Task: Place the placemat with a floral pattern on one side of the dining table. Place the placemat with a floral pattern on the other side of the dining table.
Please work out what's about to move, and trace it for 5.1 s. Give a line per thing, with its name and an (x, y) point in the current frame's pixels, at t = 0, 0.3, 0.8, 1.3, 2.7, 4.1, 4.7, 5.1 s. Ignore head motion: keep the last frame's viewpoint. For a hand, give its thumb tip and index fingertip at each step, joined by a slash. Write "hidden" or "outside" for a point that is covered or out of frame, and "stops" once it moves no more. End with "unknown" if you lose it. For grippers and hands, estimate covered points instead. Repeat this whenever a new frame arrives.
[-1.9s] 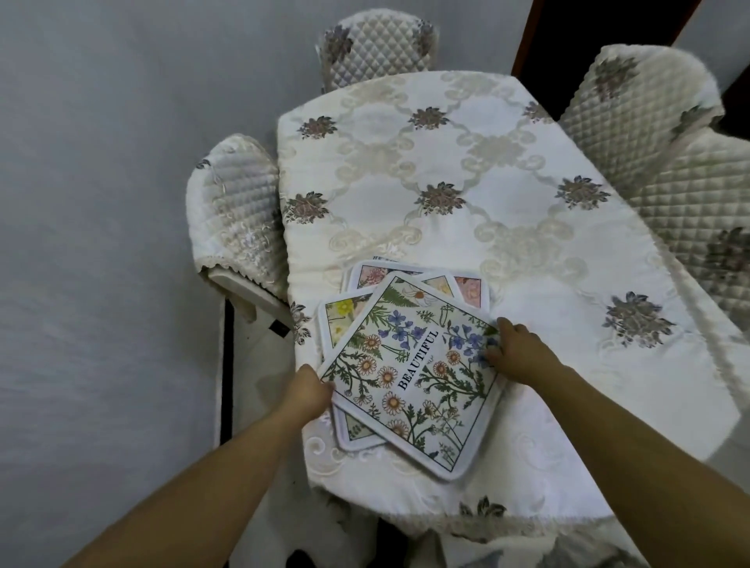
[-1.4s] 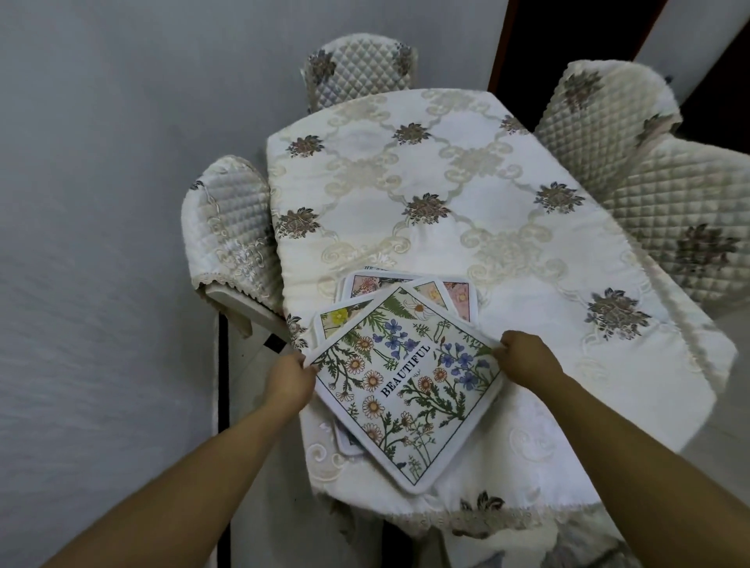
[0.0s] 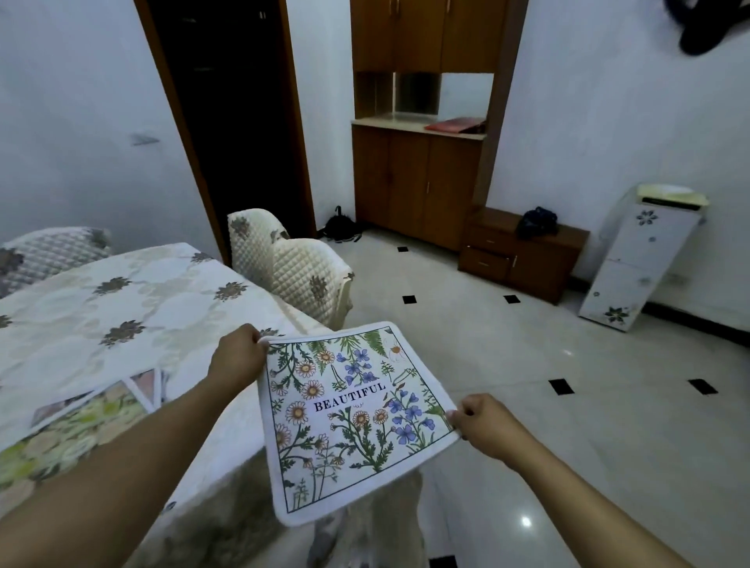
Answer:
white wildflower placemat with BEAUTIFUL in capitals: (349, 412) (391, 372) (412, 308) (400, 264) (251, 312) (250, 325) stops
left hand: (262, 339)/(259, 347) (307, 313)/(304, 319) (342, 275)/(338, 280) (334, 251)/(334, 254) (225, 330)/(231, 334) (311, 277)/(305, 288) (398, 332)/(394, 347) (488, 474)/(503, 508)
right hand: (449, 411)/(462, 428) (477, 369)/(492, 383) (479, 295)/(491, 300) (444, 242)/(453, 239) (247, 281)/(254, 276) (280, 254)/(271, 257) (348, 302)/(336, 300) (398, 437)/(378, 451)

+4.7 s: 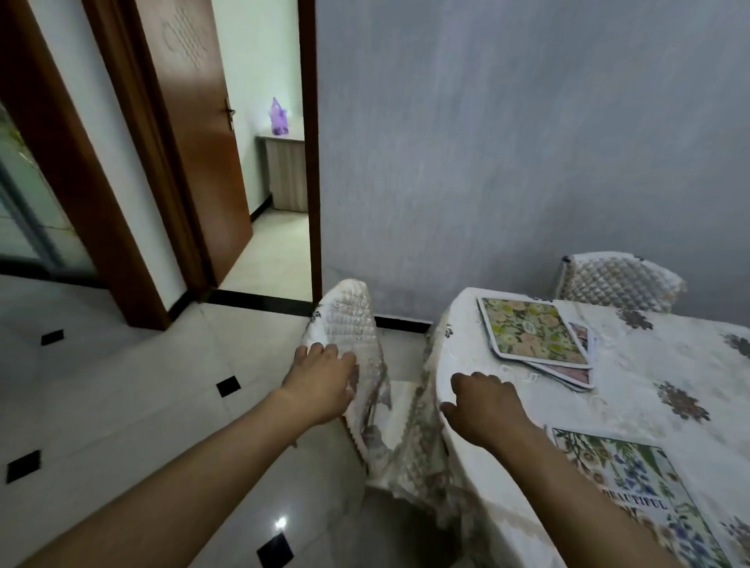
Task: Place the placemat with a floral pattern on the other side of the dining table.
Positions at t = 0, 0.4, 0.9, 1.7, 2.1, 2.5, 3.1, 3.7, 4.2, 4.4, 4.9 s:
green placemat with yellow and pink flowers: (531, 330) (531, 330) (531, 330) (531, 330) (531, 330) (531, 330) (531, 330) (529, 320) (531, 320) (545, 309) (612, 300)
left hand: (354, 385)/(347, 363) (243, 319)/(235, 307) (189, 244)/(186, 235) (296, 196)/(298, 192) (364, 187)/(371, 186) (432, 209)/(439, 209) (522, 248)/(534, 252) (560, 308)/(569, 315) (573, 325)/(574, 316) (591, 315)/(594, 308) (662, 293)/(661, 287)
right hand: (443, 399)/(459, 396) (309, 307)/(320, 303) (236, 248)/(249, 246) (327, 202)/(338, 204) (378, 197)/(390, 201) (435, 225)/(444, 233) (506, 267)/(510, 277) (501, 306)/(495, 315) (500, 307)/(499, 304) (514, 294)/(512, 289) (580, 291)/(574, 287)

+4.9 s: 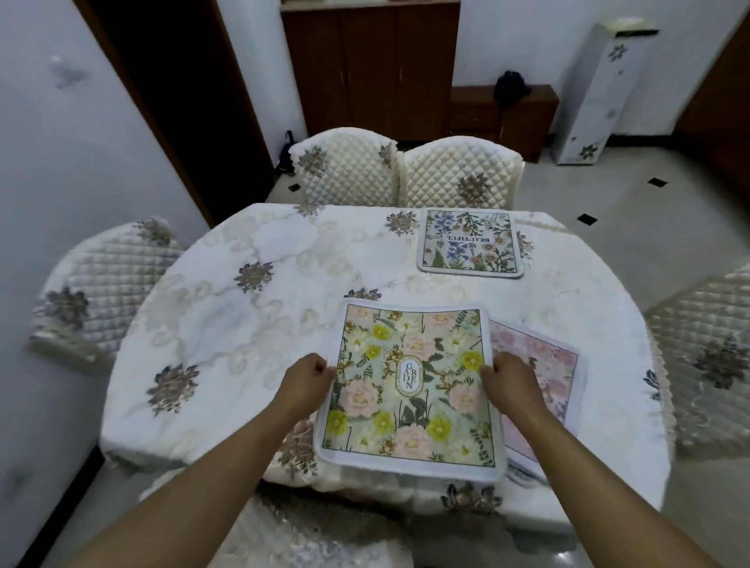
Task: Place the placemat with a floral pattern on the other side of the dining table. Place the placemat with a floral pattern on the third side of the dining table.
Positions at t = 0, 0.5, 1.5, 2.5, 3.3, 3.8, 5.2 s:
green placemat with yellow and pink flowers: (409, 377) (300, 366) (303, 389) (300, 399) stops
pink floral placemat: (539, 381) (539, 381) (539, 381) (539, 381) (493, 380) (494, 382) (277, 338)
left hand: (329, 365)/(321, 377) (226, 358)/(216, 369) (240, 382)/(231, 386) (366, 367)/(358, 356) (438, 365)/(427, 365) (437, 363)/(428, 369) (166, 342)/(158, 349)
right hand: (485, 367)/(490, 378) (366, 354)/(368, 365) (357, 387)/(367, 393) (497, 406)/(508, 412) (566, 422)/(580, 428) (574, 412)/(580, 423) (317, 353)/(320, 363)

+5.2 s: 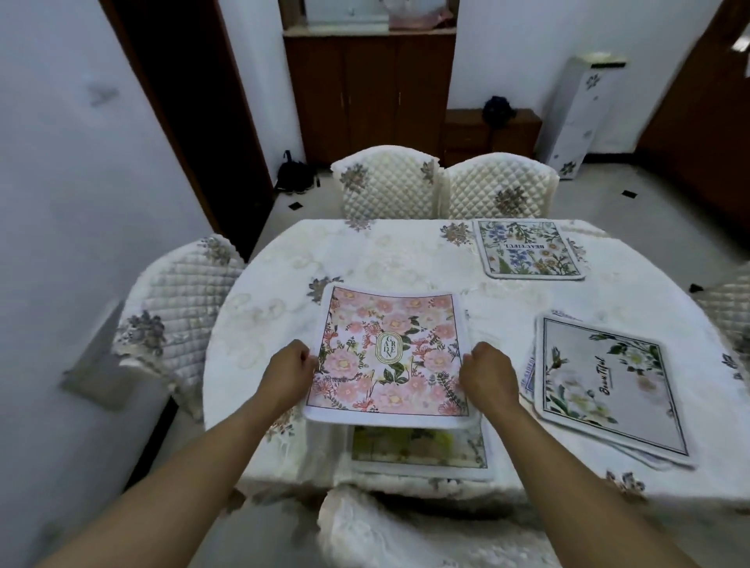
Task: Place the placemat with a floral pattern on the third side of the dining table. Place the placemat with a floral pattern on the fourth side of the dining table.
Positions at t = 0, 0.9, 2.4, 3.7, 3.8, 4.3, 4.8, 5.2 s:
pink floral placemat: (389, 348) (201, 325) (275, 294) (282, 314) stops
left hand: (312, 357)/(305, 364) (112, 327)/(104, 333) (251, 241)/(244, 241) (272, 264)/(281, 260) (276, 259)/(287, 255) (281, 237)/(294, 230) (218, 330)/(239, 319) (249, 346)/(272, 331)
right hand: (470, 355)/(473, 365) (264, 328)/(266, 337) (246, 338)/(239, 344) (243, 329)/(242, 339) (245, 318)/(242, 328) (217, 302)/(220, 314) (62, 489)/(58, 494) (105, 550)/outside

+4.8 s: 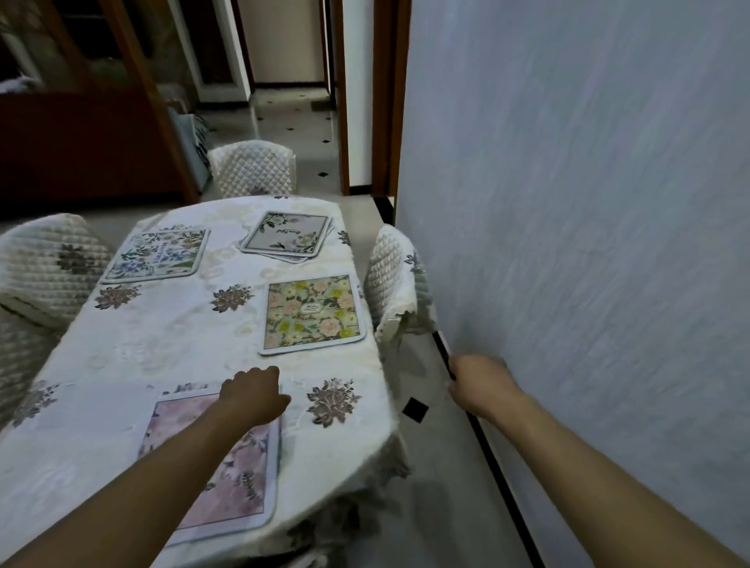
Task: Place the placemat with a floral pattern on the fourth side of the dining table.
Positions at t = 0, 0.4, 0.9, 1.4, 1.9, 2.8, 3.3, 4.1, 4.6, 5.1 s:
white placemat with corner flowers and cursive Beautiful: (287, 233) (287, 233) (287, 233) (287, 233) (287, 233) (287, 233) (287, 233) (287, 233) (291, 232) (294, 211)
left hand: (287, 394)/(270, 386) (307, 352)/(288, 344) (317, 305)/(301, 300) (327, 275)/(309, 276) (316, 266)/(301, 272) (329, 228)/(318, 235) (319, 218)/(314, 221) (322, 225)/(317, 233) (317, 221)/(324, 227) (318, 200)/(318, 207)
right hand: (453, 376)/(456, 380) (461, 324)/(465, 323) (421, 258)/(425, 258) (384, 231)/(379, 230) (353, 229)/(352, 226) (334, 213)/(325, 213) (316, 204)/(308, 201) (285, 200)/(277, 204) (268, 211)/(266, 213) (268, 192)/(271, 188)

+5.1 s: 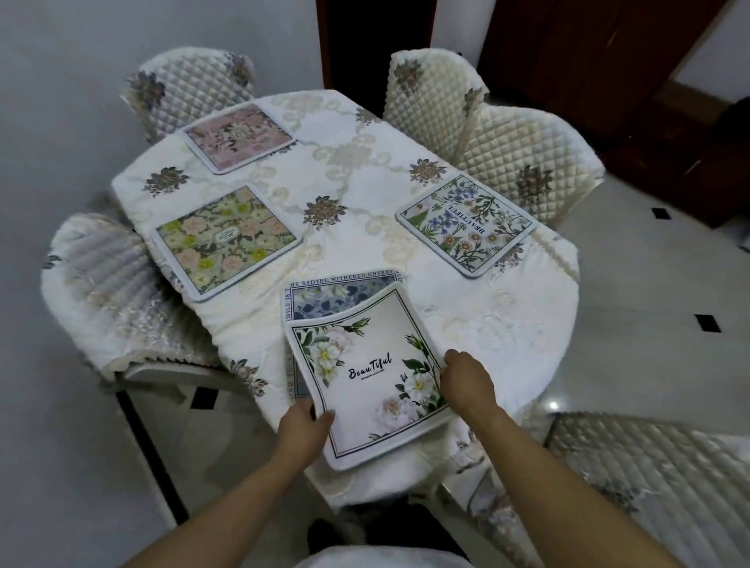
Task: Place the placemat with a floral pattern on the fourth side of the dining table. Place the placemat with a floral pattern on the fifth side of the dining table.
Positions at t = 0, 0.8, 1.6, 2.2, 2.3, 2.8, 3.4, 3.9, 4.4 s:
white placemat with corner flowers and cursive Beautiful: (370, 370) (526, 386) outside outside outside outside (636, 71) (546, 15) (449, 18)
left hand: (330, 411)/(326, 402) (490, 444)/(482, 470) outside outside outside outside (644, 77)/(650, 85) (548, 15)/(550, 21) (482, 22)/(493, 29)
right hand: (452, 373)/(451, 377) (635, 390)/(631, 394) outside outside outside outside (679, 61)/(689, 63) (582, 10)/(591, 10) outside/(458, 1)

